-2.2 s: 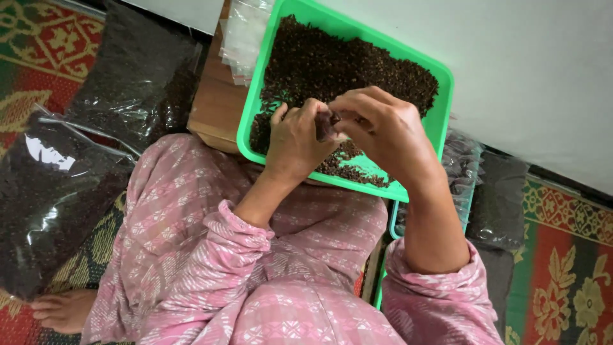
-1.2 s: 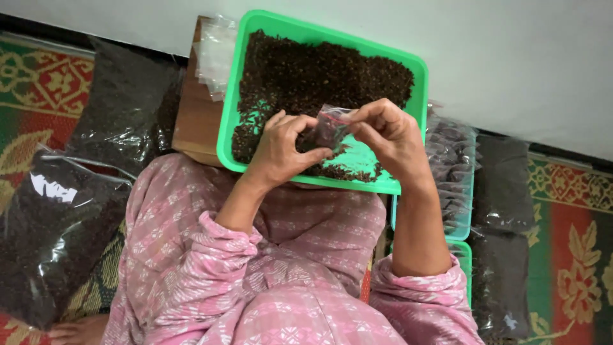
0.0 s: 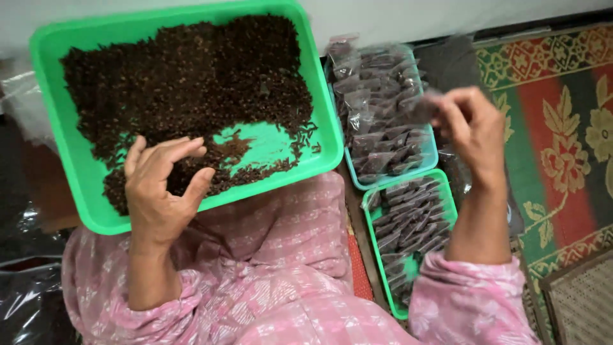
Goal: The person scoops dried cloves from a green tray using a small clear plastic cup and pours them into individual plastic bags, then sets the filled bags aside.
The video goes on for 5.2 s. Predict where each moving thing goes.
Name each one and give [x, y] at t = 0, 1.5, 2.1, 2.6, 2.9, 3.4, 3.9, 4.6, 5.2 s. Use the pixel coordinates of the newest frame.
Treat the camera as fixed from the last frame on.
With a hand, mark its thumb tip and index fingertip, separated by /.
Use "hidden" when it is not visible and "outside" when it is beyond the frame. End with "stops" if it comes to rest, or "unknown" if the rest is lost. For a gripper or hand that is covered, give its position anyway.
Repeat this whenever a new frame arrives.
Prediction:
small clear zip bag: [422, 108] [368, 47] hidden hidden hidden hidden hidden hidden hidden
left hand: [210, 165]/[199, 146] [202, 157]/[199, 142] [186, 162]/[198, 160] [43, 188]/[25, 173] [84, 177]/[74, 157] [87, 168]/[91, 167] [76, 154]/[81, 153] [75, 148]/[80, 154] [77, 150]/[84, 159]
right hand: [443, 101]/[442, 105] [373, 40]/[374, 37] [257, 152]/[245, 147] [256, 152]/[253, 144] [254, 155]/[251, 145] [256, 157]/[253, 144] [255, 156]/[248, 149] stops

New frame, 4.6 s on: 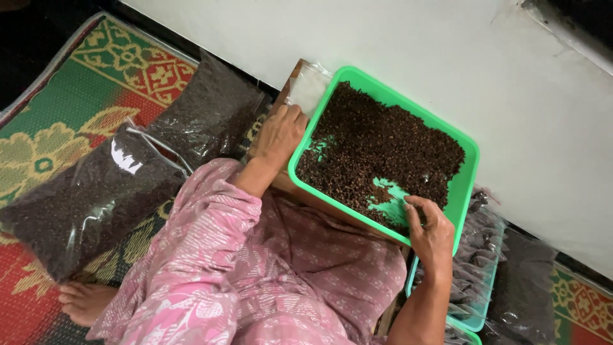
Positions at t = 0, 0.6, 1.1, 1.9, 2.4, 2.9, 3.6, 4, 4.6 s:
small clear zip bag: hidden hidden [304, 96] [338, 120] [378, 187] [391, 178] [390, 181] [390, 188] [394, 187]
left hand: [302, 122]/[299, 126] [306, 124]/[301, 131] [299, 115]/[296, 116] [306, 110]/[305, 108] [378, 170]/[379, 155] [390, 179]/[379, 175] [391, 176]/[375, 181] [393, 175]/[382, 185] [396, 213]/[381, 170]
right hand: [408, 208]/[406, 200] [408, 208]/[406, 201] [408, 207]/[406, 200] [411, 205]/[410, 198] [394, 188]/[388, 184] [413, 185]/[412, 174] [383, 196]/[391, 181] [385, 194]/[388, 182] [420, 188]/[419, 187]

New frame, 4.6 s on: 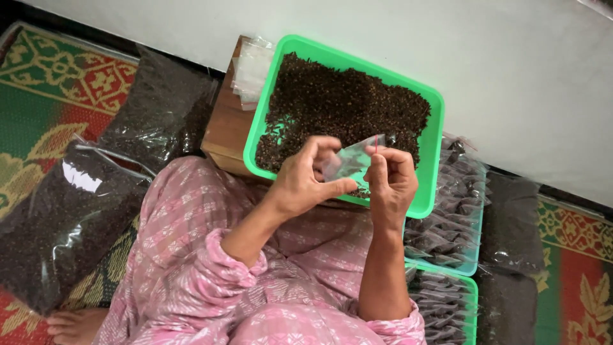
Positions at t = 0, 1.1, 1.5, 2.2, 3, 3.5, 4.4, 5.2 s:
small clear zip bag: [351, 159] [330, 144] [318, 142] [254, 119] [338, 93] [347, 117] [346, 119] [363, 100]
left hand: [354, 186]/[335, 144] [336, 158]/[332, 118] [341, 148]/[318, 127] [281, 114]/[258, 107] [354, 102]/[344, 96] [359, 123]/[347, 114] [352, 126]/[340, 123] [351, 137]/[350, 109]
right hand: [377, 155]/[376, 155] [332, 152]/[330, 133] [362, 136]/[365, 116] [304, 159]/[300, 142] [363, 193]/[369, 144] [344, 170]/[341, 141] [350, 114]/[342, 95] [382, 115]/[389, 107]

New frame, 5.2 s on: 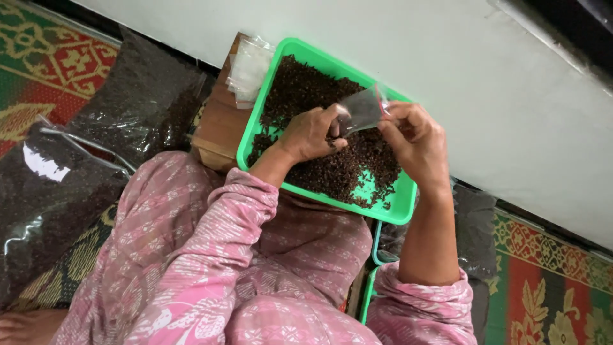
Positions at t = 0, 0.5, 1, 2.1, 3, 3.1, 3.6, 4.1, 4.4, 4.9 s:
small clear zip bag: [360, 110] [347, 119] [342, 122] [342, 124] [336, 119] [337, 122] [339, 128] [337, 118] [335, 112] [337, 118]
left hand: [344, 144]/[345, 118] [359, 142]/[345, 81] [359, 141]/[347, 110] [352, 132]/[341, 119] [351, 129]/[339, 115] [353, 133]/[337, 119] [354, 141]/[343, 127] [343, 128]/[333, 117] [343, 118]/[331, 112] [346, 128]/[334, 116]
right hand: [378, 126]/[385, 120] [361, 132]/[366, 127] [342, 142]/[351, 122] [361, 158]/[357, 144] [345, 148]/[342, 125] [349, 141]/[348, 138] [352, 143]/[346, 139] [365, 149]/[367, 116] [341, 184]/[354, 142] [344, 169]/[341, 156]

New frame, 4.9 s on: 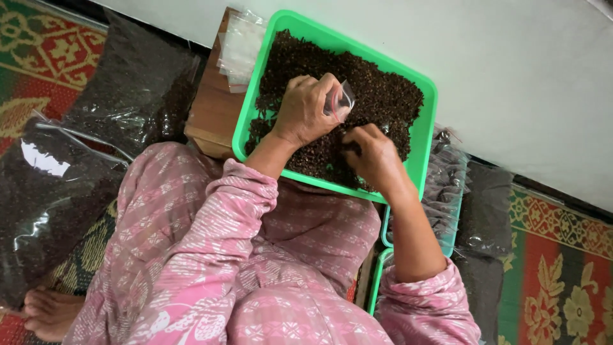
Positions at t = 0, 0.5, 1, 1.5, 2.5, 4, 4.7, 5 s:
right hand: [348, 155]/[344, 141] [353, 108]/[348, 96] [376, 172]/[379, 140] [342, 171]/[353, 133] [343, 115]/[340, 90] [361, 127]/[361, 114] [342, 146]/[349, 116] [328, 155]/[335, 135]

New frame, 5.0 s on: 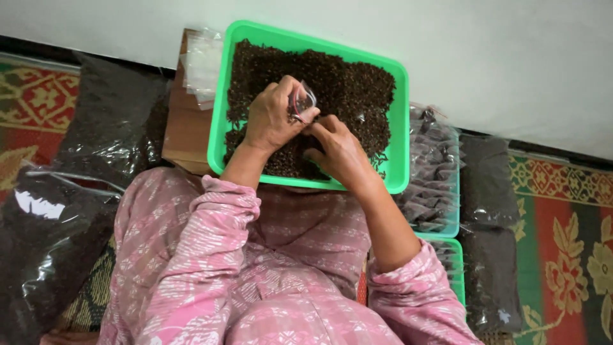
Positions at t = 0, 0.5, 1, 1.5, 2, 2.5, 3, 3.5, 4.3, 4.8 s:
right hand: [307, 155]/[308, 133] [321, 104]/[319, 94] [342, 169]/[340, 137] [314, 151]/[312, 136] [320, 108]/[317, 90] [314, 105]/[304, 105] [321, 162]/[315, 134] [335, 125]/[331, 120] [313, 156]/[309, 144] [307, 100]/[308, 84]

